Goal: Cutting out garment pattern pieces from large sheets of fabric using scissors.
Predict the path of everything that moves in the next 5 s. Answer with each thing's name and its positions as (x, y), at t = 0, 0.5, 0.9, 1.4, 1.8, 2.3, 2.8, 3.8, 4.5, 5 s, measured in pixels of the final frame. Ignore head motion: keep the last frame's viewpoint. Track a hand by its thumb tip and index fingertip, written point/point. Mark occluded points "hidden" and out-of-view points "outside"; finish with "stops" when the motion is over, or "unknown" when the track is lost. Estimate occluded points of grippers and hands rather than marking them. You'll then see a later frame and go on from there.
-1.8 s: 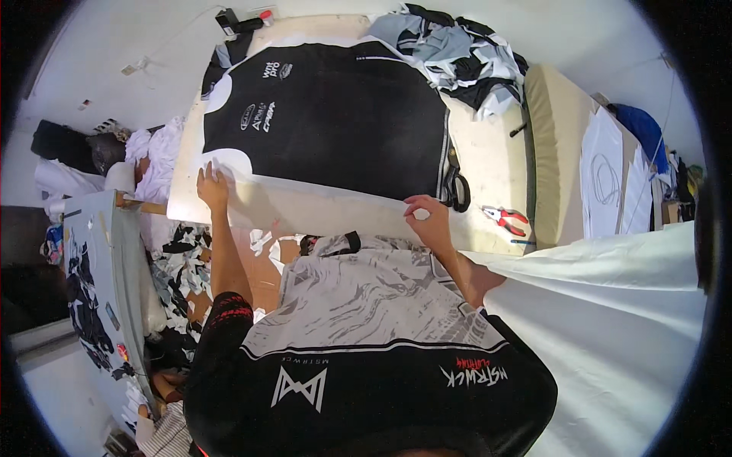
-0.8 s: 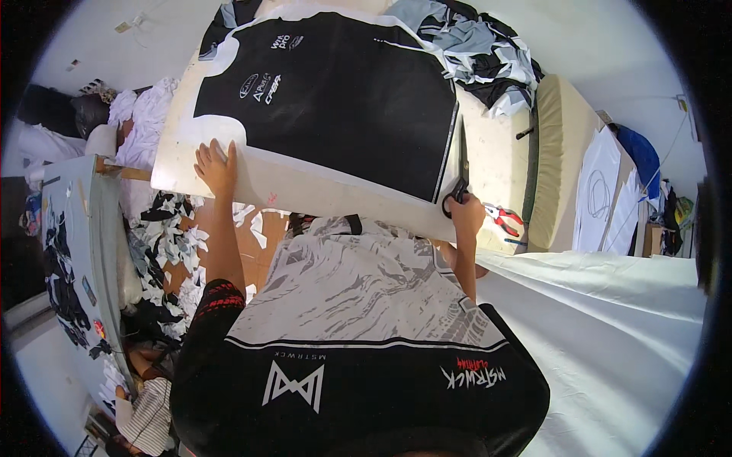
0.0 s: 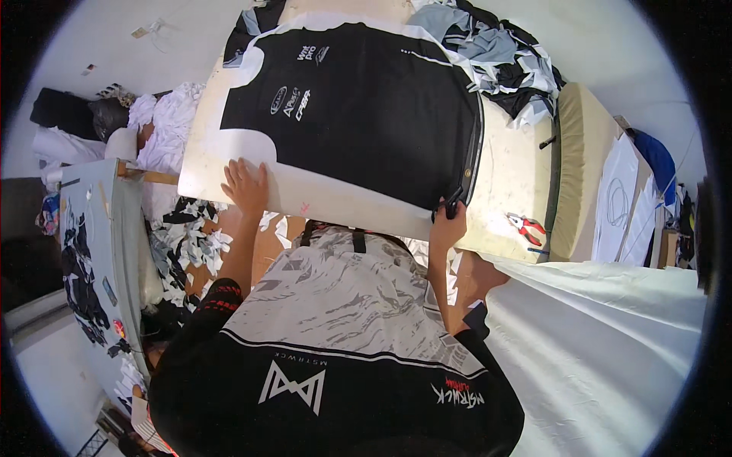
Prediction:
large black-handled scissors: (467, 177) (458, 144) (463, 100) (486, 144) (495, 182) (498, 251) (491, 253) (480, 248) (478, 248) (468, 244)
black printed shirt panel fabric with white margins: (357, 114) (352, 118) (354, 116) (363, 126) (363, 126) (363, 126) (378, 157) (374, 163) stops
left hand: (263, 166)/(239, 158) (259, 107)/(241, 95) (268, 91)/(250, 78) (264, 89)/(247, 76) (305, 122)/(283, 104) (420, 227)/(421, 209) (435, 237)/(429, 235) (433, 235)/(435, 240) stops
right hand: (443, 205)/(458, 201) (440, 170)/(453, 172) (451, 122)/(468, 129) (474, 172)/(486, 181) (487, 211)/(496, 215) (507, 283)/(511, 280) (507, 270)/(509, 273) (493, 265)/(501, 266) (489, 266)/(499, 264) (483, 263)/(494, 261)

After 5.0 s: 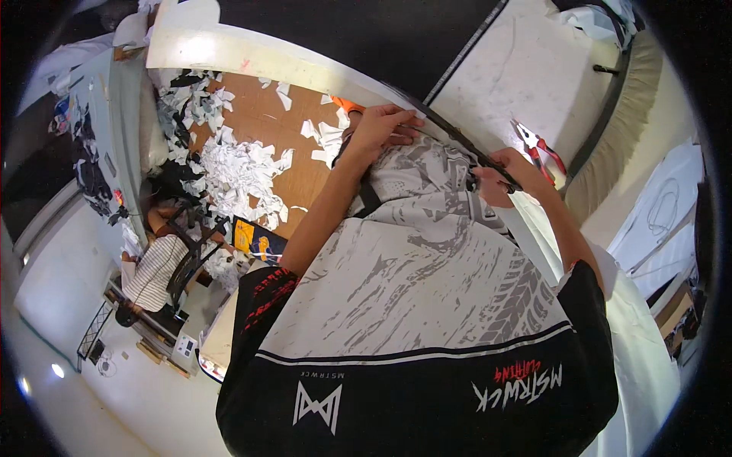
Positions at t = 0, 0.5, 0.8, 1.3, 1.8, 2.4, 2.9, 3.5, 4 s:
large black-handled scissors: (456, 136) (450, 130) (449, 129) (440, 126) (443, 122) (431, 110) (415, 98) (403, 91) (397, 84)
black printed shirt panel fabric with white margins: (383, 25) (413, 16) (414, 16) (418, 13) (420, 16) (428, 19) (428, 17) (429, 15) hidden
left hand: (413, 111)/(416, 117) (411, 114)/(416, 119) (410, 114)/(415, 121) (370, 93)/(314, 56) (377, 89)/(314, 52) (384, 91)/(317, 55) unknown
right hand: (479, 173)/(494, 179) (464, 165)/(484, 173) (464, 164)/(487, 174) (456, 162)/(476, 173) (455, 155)/(476, 166) (437, 144)/(461, 152) (422, 129)/(449, 139) (417, 123)/(443, 131) (415, 116)/(440, 126)

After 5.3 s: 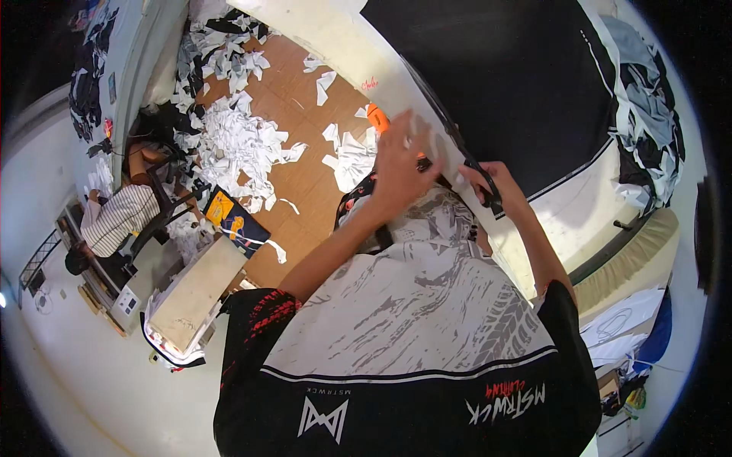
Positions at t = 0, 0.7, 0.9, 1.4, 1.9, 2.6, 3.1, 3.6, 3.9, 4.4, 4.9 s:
large black-handled scissors: (455, 134) (441, 121) (435, 113) (416, 81) (403, 69) (474, 152) (546, 189) (524, 215) (434, 204) (397, 151) (395, 135)
black printed shirt panel fabric with white margins: (503, 82) (490, 42) (488, 40) (483, 34) (478, 28) (495, 44) (509, 86) (517, 117) (514, 88) (502, 77) (508, 83)
left hand: (441, 168)/(429, 124) (400, 74)/(365, 28) (395, 74)/(356, 27) unknown
right hand: (459, 169)/(470, 186) (444, 157)/(457, 172) (438, 148)/(454, 166) (418, 116)/(436, 134) (409, 105)/(431, 123) (458, 205)/(476, 200) (524, 217)/(538, 219) (503, 249)/(511, 246) (415, 241)/(423, 254) (378, 184)/(374, 199) (379, 164)/(370, 178)

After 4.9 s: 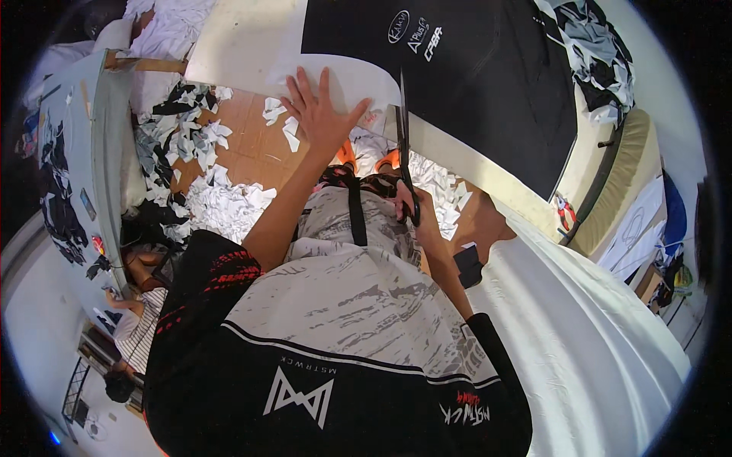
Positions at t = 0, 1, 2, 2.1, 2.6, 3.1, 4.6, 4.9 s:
large black-handled scissors: (405, 154) (423, 122) (410, 113) (407, 110) (422, 116) (429, 106) (396, 80) (381, 77)
black printed shirt panel fabric with white margins: (480, 74) (474, 63) (473, 63) (470, 61) (474, 64) (468, 61) (453, 56) (446, 55)
left hand: (368, 103)/(328, 69) (377, 97)/(317, 60) (374, 97)/(314, 61) (372, 96)/(312, 62) (371, 103)/(315, 64) (366, 106)/(310, 66) (360, 113)/(298, 75) (356, 116)/(292, 80)
right hand: (402, 185)/(398, 200) (430, 158)/(443, 172) (415, 145)/(428, 160) (412, 142)/(426, 158) (432, 151)/(445, 159) (452, 142)/(470, 147) (426, 105)/(450, 105) (414, 101)/(440, 101)

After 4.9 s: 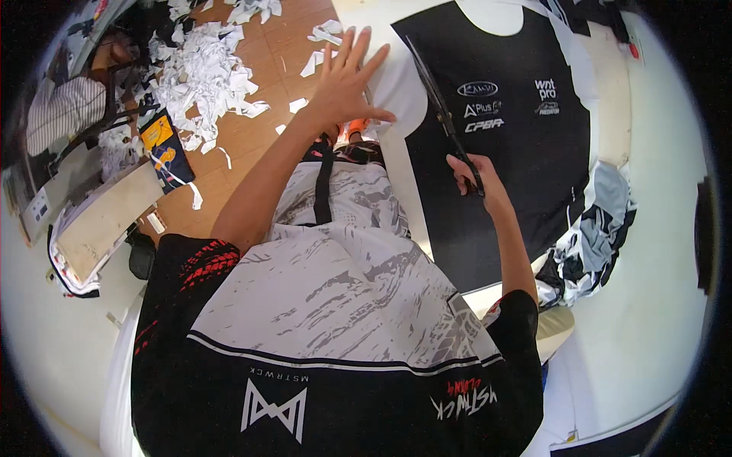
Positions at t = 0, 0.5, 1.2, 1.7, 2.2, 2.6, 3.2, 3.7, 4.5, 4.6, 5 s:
large black-handled scissors: (445, 119) (444, 111) (441, 93) (465, 111) (511, 301) (392, 243) (353, 160) (363, 158) (378, 141) (382, 138) (391, 125)
black printed shirt panel fabric with white margins: (503, 160) (505, 163) (508, 167) (511, 170) (502, 200) (533, 202) (527, 201) (526, 189) (522, 193) (523, 190) (530, 182)
right hand: (445, 159)/(461, 178) (443, 152)/(462, 168) (441, 130)/(458, 147) (443, 145)/(452, 161) (492, 287)/(484, 301) (373, 240)/(368, 245) (316, 186)/(305, 199) (326, 180)/(313, 193) (339, 163)/(326, 181) (348, 156)/(333, 176) (359, 136)/(345, 156)

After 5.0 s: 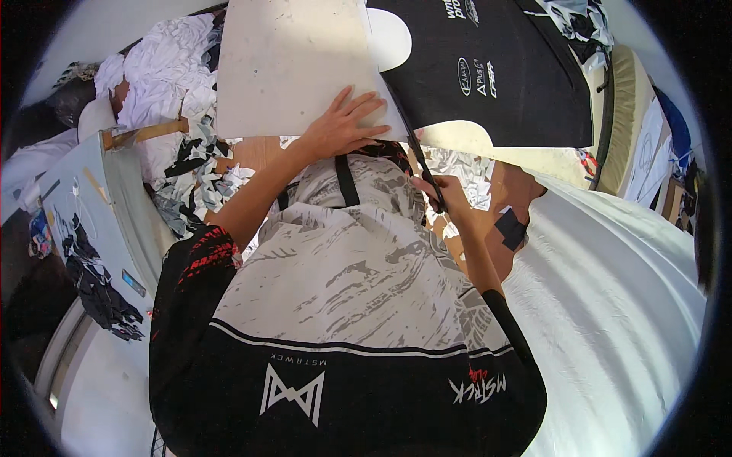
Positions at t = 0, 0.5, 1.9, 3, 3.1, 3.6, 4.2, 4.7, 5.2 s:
large black-handled scissors: (416, 149) (411, 133) (519, 114) (555, 34) (569, 33) (557, 182) (530, 181) stops
black printed shirt panel fabric with white margins: (509, 69) (512, 68) (453, 79) (526, 49) (542, 48) (543, 57) (520, 99) stops
left hand: (372, 142)/(389, 127) (374, 146)/(393, 132) (370, 159)/(358, 131) outside outside (513, 99)/(514, 79) (512, 147)/(515, 129) (510, 145)/(510, 129) (507, 140)/(509, 125)
right hand: (416, 179)/(425, 194) (409, 162)/(417, 180) (490, 130)/(501, 139) (554, 56)/(559, 58) (567, 51)/(570, 52) (555, 215)/(554, 221) (529, 208)/(523, 220) stops

